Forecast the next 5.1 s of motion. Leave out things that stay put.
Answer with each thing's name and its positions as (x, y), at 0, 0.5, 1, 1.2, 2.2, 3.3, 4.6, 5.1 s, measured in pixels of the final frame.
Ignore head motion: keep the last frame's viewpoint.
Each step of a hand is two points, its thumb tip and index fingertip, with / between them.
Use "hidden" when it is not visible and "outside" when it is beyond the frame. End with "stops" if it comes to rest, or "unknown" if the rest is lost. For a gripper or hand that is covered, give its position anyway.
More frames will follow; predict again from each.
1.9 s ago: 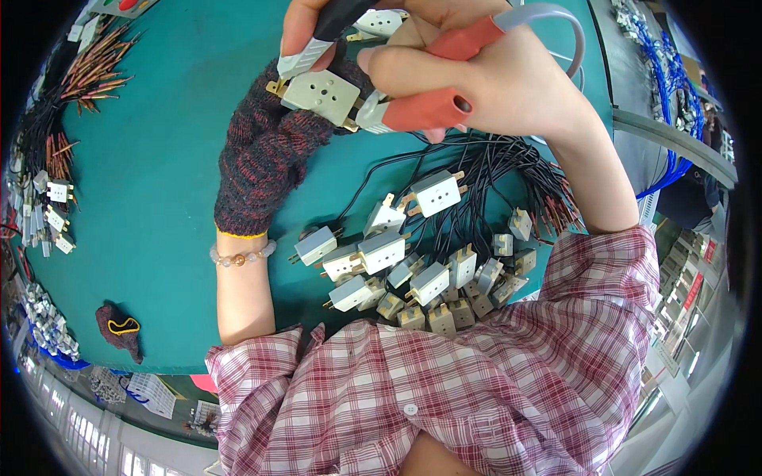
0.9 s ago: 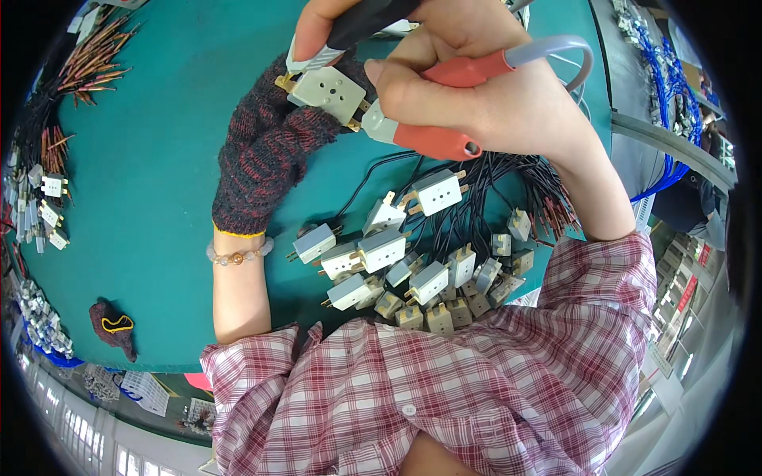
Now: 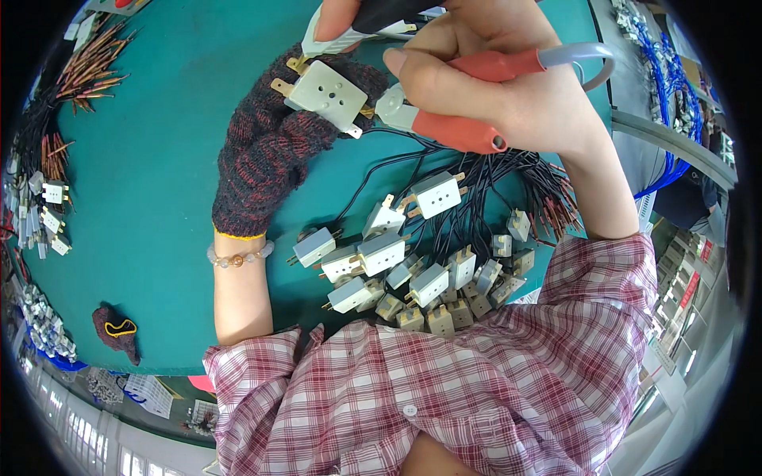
red and black test clips: (419, 120) (412, 123) (410, 129) (650, 96) (510, 166) (500, 187) hidden hidden
white thermostat with black lead: (327, 95) (329, 95) (331, 95) (328, 196) (382, 293) stops
white thermostat with black lead: hidden hidden hidden (412, 130) (420, 139) (420, 153) (438, 256) (438, 256)
left hand: (319, 114)/(310, 77) (318, 108)/(314, 72) (317, 117)/(310, 86) (225, 130)/(314, 128) (425, 182)/(414, 73) (423, 192)/(416, 75) (378, 40)/outside outside
right hand: (413, 75)/(349, 21) (398, 75)/(345, 38) (401, 85)/(348, 42) unknown

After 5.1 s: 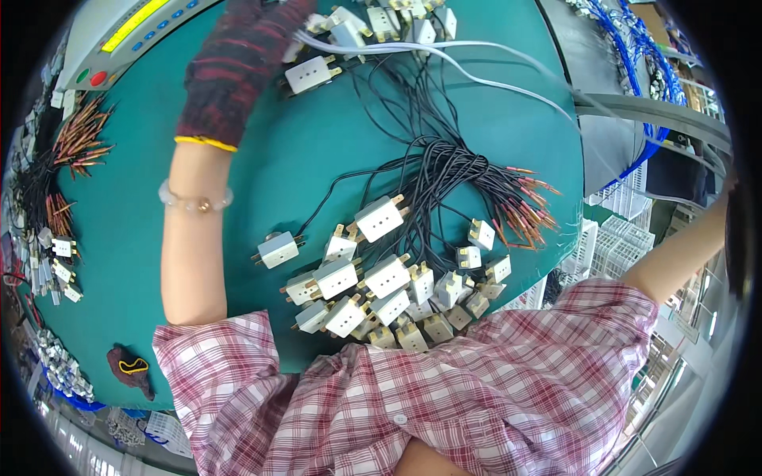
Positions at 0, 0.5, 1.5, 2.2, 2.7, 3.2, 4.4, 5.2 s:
red and black test clips: hidden (697, 128) (387, 174) (368, 184) (563, 77) (509, 96) (393, 177) (427, 151)
white thermostat with black lead: (310, 75) (317, 107) (329, 157) (331, 161) (320, 192) (308, 230) stops
white thermostat with black lead: hidden hidden (291, 91) (291, 91) (291, 91) (303, 124) (329, 155) (293, 158)
white thermostat with black lead: hidden hidden (266, 59) (266, 59) (266, 59) (266, 59) (266, 59) (247, 79)
left hand: (299, 4)/outside (362, 66)/(392, 19) (311, 195)/(307, 160) (312, 191)/(309, 159) (335, 312)/(362, 303) (322, 134)/(299, 88) (343, 185)/(332, 127) (246, 90)/(231, 29)

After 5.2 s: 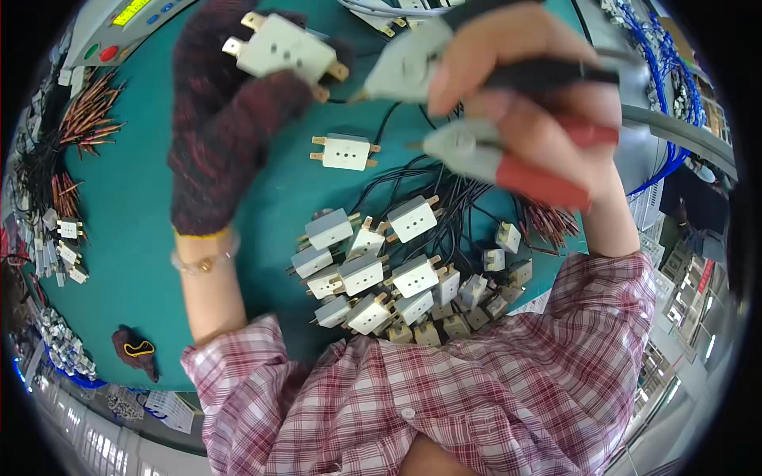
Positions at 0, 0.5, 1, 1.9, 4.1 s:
red and black test clips: (500, 167) (380, 176) (376, 170) (623, 105) hidden
white thermostat with black lead: (286, 54) (289, 133) (308, 136) (363, 323) (363, 323)
left hand: (287, 66)/outside (307, 167)/(283, 91) (328, 173)/(301, 92) (294, 238)/(319, 182) (337, 141)/(356, 91)
right hand: (504, 126)/(463, 119) (401, 129)/(319, 98) (377, 115)/(313, 106) (601, 43)/(566, 3) unknown

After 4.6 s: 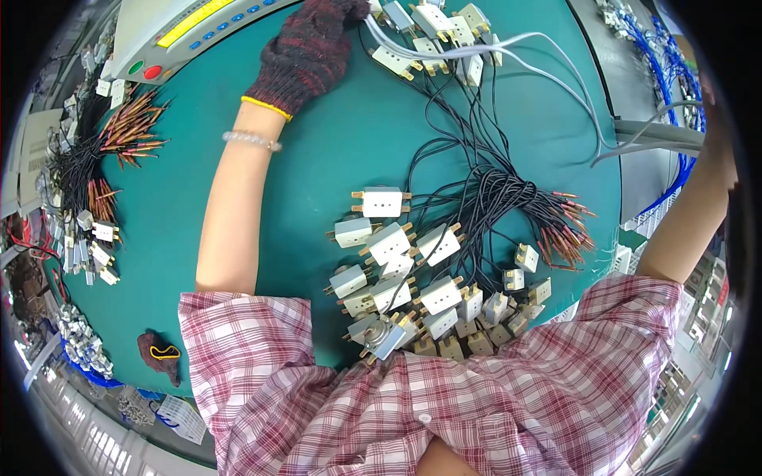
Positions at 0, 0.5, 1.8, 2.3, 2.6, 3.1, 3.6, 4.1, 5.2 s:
red and black test clips: hidden hidden (327, 171) (608, 33) (560, 54) (482, 98) (443, 127) (430, 127) (681, 81)
white thermostat with black lead: hidden (288, 123) (294, 160) (304, 262) (279, 203) stops
white thermostat with black lead: (394, 61) (394, 61) (394, 61) (394, 61) (394, 61) (380, 122) (389, 111) (382, 108) (354, 182)
white thermostat with black lead: (398, 17) (398, 17) (398, 17) (398, 17) (398, 17) (398, 17) (398, 17) (398, 17) (338, 63)
left hand: (372, 24)/outside (291, 132)/(294, 87) (289, 167)/(292, 123) (291, 223)/(305, 218) (359, 99)/(354, 62) (382, 146)/(376, 92) (384, 147)/(385, 109) (385, 140)/(380, 89) (345, 89)/(345, 35)

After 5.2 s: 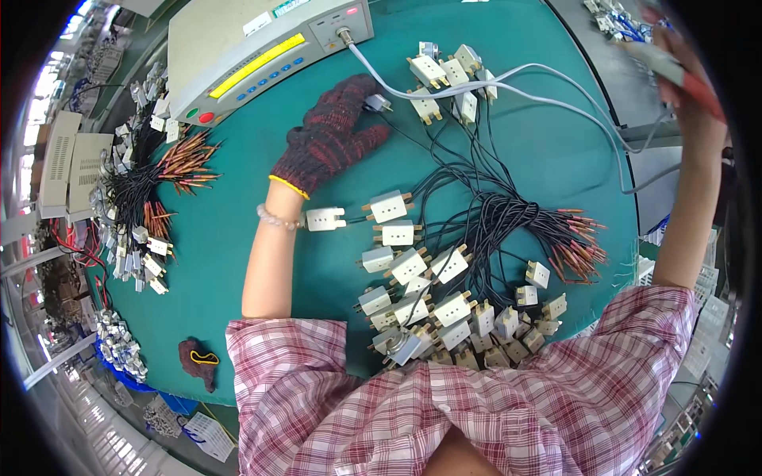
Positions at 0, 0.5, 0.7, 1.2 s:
red and black test clips: (681, 77) (431, 142) (400, 159) (382, 171)
white thermostat with black lead: (376, 104) (345, 161) (351, 161) (362, 171)
left hand: (380, 130)/(376, 83) (361, 183)/(350, 137) (340, 174)/(333, 132) (352, 188)/(347, 149)
right hand: (672, 56)/(662, 38) (433, 114)/(390, 107) (402, 140)/(365, 127) (379, 147)/(353, 149)

